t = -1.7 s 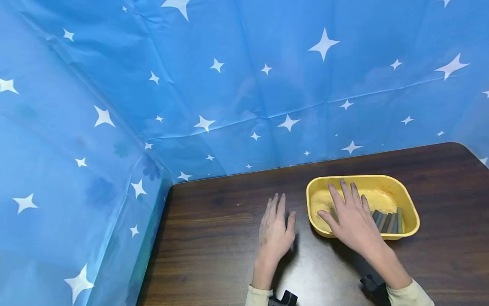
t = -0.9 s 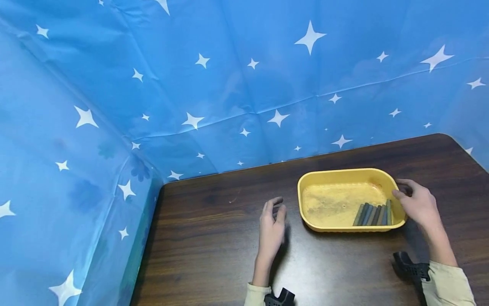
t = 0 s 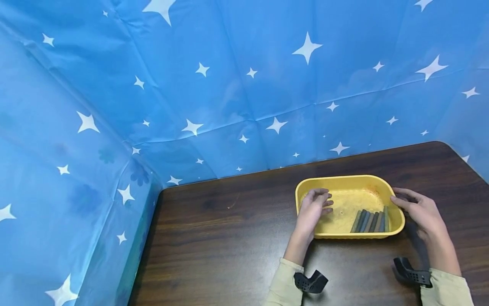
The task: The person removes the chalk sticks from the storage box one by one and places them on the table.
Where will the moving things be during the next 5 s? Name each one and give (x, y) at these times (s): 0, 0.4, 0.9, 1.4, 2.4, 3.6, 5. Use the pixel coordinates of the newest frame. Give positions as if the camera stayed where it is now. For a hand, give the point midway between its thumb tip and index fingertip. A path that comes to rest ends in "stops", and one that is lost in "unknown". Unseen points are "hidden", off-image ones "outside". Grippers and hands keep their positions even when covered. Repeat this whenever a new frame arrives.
olive green chalk stick: (355, 221) (355, 221) (355, 221) hidden hidden (270, 239) hidden
left hand: (318, 190) (336, 199) (343, 202) (346, 211) unknown
right hand: (377, 190) (378, 191) (378, 191) (378, 191) (379, 192) (389, 191) (389, 191)

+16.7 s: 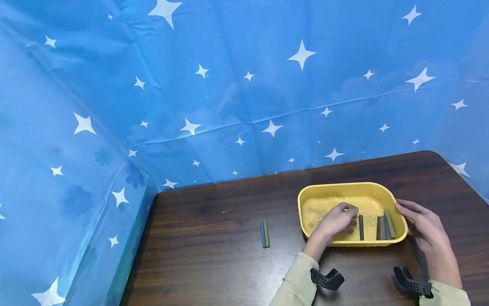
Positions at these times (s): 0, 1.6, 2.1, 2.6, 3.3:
left hand: (345, 206) (369, 212) (370, 213) (373, 214) unknown

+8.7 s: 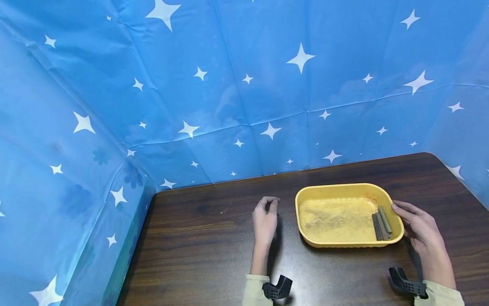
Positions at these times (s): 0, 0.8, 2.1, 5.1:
left hand: (271, 196) (322, 197) (361, 207) (365, 207)

